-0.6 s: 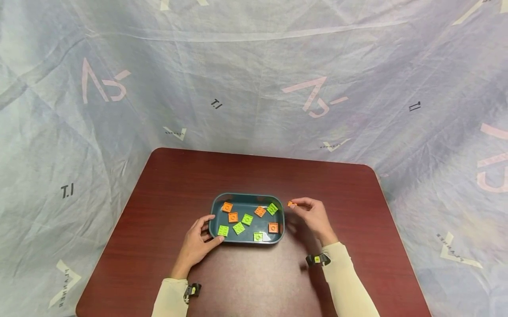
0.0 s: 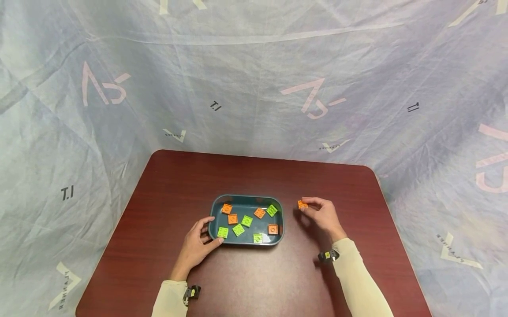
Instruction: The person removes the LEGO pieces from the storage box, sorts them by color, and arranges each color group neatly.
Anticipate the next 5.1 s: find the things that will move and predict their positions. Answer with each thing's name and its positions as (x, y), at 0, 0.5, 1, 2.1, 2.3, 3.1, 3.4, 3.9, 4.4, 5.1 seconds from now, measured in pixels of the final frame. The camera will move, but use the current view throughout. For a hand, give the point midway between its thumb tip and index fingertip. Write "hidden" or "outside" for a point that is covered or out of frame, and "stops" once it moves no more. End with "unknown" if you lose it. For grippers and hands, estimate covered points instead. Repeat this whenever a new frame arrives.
right hand: (302, 205) (304, 203) (303, 201) (306, 198) (302, 199) (273, 208) (260, 213) (249, 219) (245, 222) (243, 222)

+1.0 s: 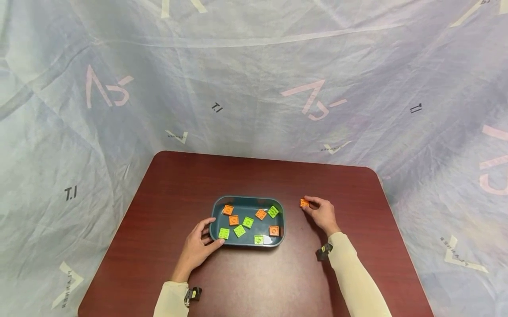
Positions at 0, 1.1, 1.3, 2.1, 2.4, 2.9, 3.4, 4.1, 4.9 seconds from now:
right hand: (305, 203) (307, 199) (303, 200) (274, 209) (261, 214) (250, 220) (246, 223) (244, 223) (247, 220)

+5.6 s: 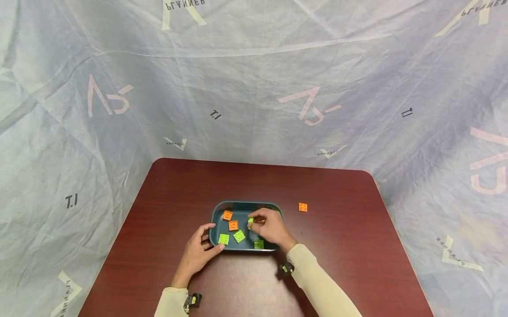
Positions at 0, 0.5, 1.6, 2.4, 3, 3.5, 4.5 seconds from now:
green square LEGO piece: (251, 223) (258, 220) (281, 217) (298, 216) (304, 221) stops
right hand: (249, 222) (257, 220) (283, 218) (300, 217) (306, 222) (306, 223) (302, 215)

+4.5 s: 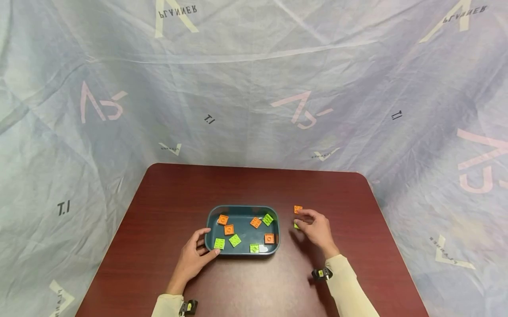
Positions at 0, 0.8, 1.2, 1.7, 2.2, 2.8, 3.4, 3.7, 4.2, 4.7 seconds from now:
green square LEGO piece: (235, 240) (235, 240) (235, 240) (235, 240) (235, 240) (235, 242) (234, 238) (234, 234) (246, 227) (264, 226)
right hand: (297, 218) (269, 217) (253, 223) (239, 230) (235, 237) (233, 243) (233, 240) (234, 234) (247, 228) (264, 226)

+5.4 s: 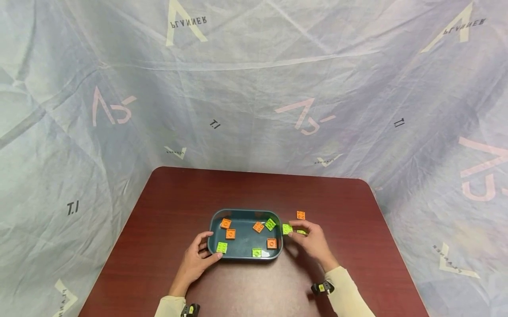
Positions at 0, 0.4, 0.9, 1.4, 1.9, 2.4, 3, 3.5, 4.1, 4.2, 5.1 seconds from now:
green square LEGO piece: (287, 229) (300, 229) (309, 231) (312, 231) (313, 230) (312, 230) hidden hidden (312, 232) stops
right hand: (290, 230) (302, 230) (312, 232) (316, 231) (316, 231) (316, 231) (307, 223) (288, 222) (256, 227) (253, 228) (225, 240)

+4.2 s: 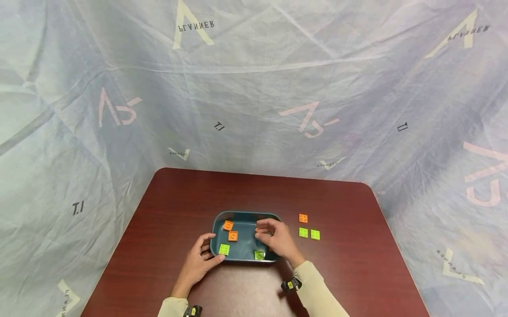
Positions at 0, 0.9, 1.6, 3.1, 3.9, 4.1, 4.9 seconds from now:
green square LEGO piece: (224, 250) (224, 250) (221, 250) (226, 248) (245, 237) (253, 235) (289, 233)
right hand: (256, 231) (228, 242) (222, 249) (227, 245) (245, 237) (253, 236) (290, 233)

